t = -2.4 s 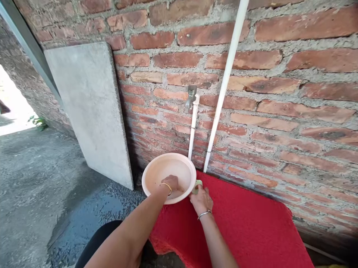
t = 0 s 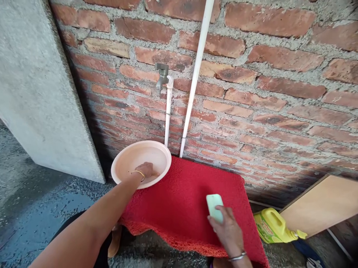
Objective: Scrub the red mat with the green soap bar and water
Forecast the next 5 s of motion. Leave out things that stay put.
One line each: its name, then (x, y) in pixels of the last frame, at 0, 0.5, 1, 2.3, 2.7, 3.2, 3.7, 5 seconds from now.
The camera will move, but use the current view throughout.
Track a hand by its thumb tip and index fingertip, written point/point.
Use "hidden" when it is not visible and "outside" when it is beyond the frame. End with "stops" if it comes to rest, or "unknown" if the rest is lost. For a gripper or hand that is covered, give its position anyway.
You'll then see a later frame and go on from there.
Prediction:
pale green soap bar: (216, 208) (237, 227) (206, 215) (235, 227) (148, 202) (229, 214) (219, 207) (201, 195)
right hand: (213, 216)/(214, 210) (233, 232)/(235, 226) (201, 221)/(204, 215) (226, 239)/(228, 230) (146, 218)/(149, 204) (224, 216)/(227, 214) (215, 212)/(218, 208) (198, 204)/(199, 198)

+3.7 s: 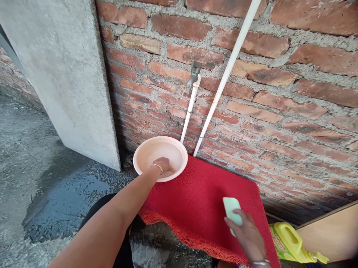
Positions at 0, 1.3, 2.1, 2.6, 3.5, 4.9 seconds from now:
pale green soap bar: (233, 212) (214, 197) (248, 210) (231, 199) (280, 229) hidden
right hand: (229, 217)/(232, 214) (212, 206)/(213, 200) (245, 211)/(245, 210) (227, 203)/(229, 200) (273, 224)/(275, 228) unknown

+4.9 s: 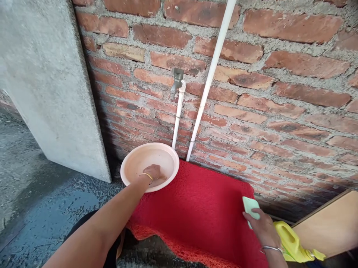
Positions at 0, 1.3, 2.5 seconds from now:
pale green soap bar: hidden (235, 197) (262, 210)

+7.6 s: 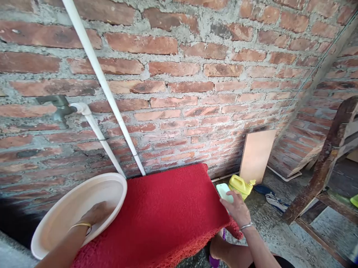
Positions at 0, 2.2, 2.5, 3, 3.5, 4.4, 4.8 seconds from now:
pale green soap bar: (225, 193) (209, 215) (145, 246) (170, 232) (187, 223) (219, 207) (144, 228)
right hand: (223, 200)/(225, 196) (208, 234)/(207, 224) (147, 259)/(146, 248) (171, 246)/(170, 236) unknown

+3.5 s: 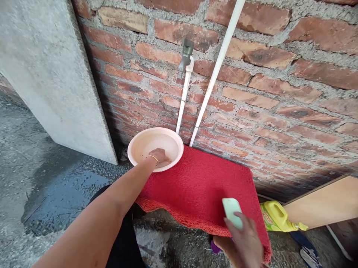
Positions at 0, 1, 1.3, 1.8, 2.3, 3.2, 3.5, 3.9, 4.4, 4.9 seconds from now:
pale green soap bar: (221, 212) (264, 226) (186, 189) (204, 190) (243, 208) (227, 212) (248, 216) (177, 180) (252, 209) (198, 183)

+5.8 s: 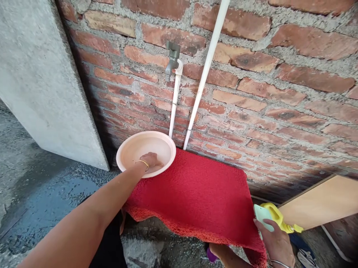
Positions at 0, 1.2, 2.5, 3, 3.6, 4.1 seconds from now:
pale green soap bar: hidden (239, 207) (205, 199) (204, 202) (180, 185) (192, 178)

